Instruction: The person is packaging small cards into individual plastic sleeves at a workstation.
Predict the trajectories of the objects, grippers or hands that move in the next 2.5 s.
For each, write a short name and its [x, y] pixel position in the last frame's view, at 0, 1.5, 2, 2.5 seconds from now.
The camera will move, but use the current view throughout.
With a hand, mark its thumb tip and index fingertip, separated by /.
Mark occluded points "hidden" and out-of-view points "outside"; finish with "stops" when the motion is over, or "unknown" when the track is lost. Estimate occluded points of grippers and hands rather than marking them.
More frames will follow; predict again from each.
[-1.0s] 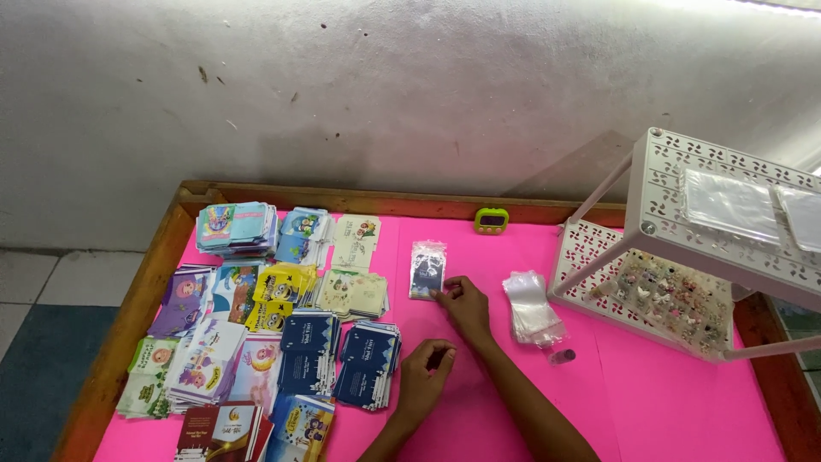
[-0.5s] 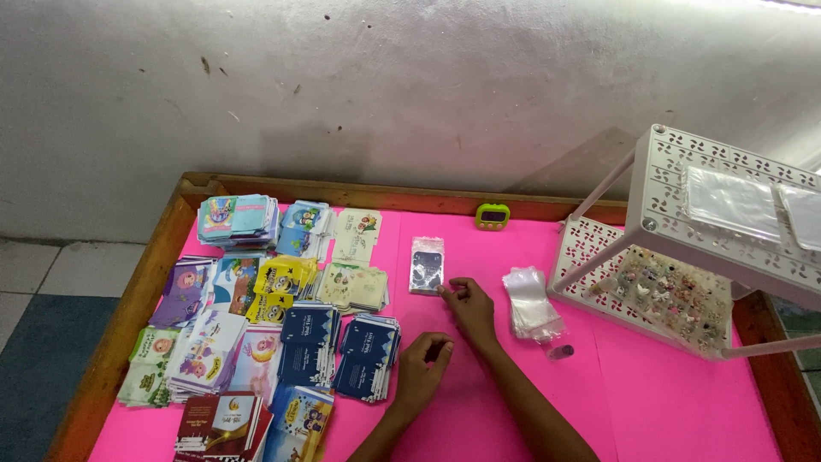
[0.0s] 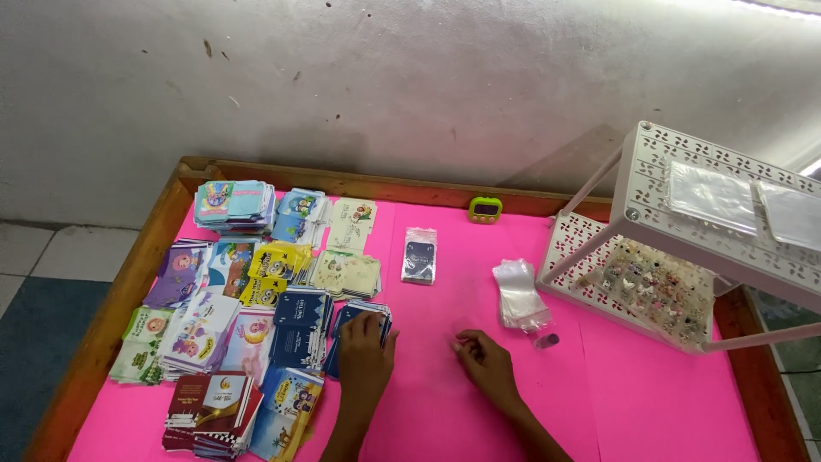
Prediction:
navy blue card with white back: [355, 336] [359, 335] [376, 342] [454, 356]
left hand: [396, 332]/[381, 318] [360, 348]/[357, 349] [372, 357]/[368, 361] [450, 334]/[459, 329]
right hand: [456, 347]/[458, 339] [392, 348]/[384, 333] [406, 333]/[400, 325] [539, 351]/[584, 333]

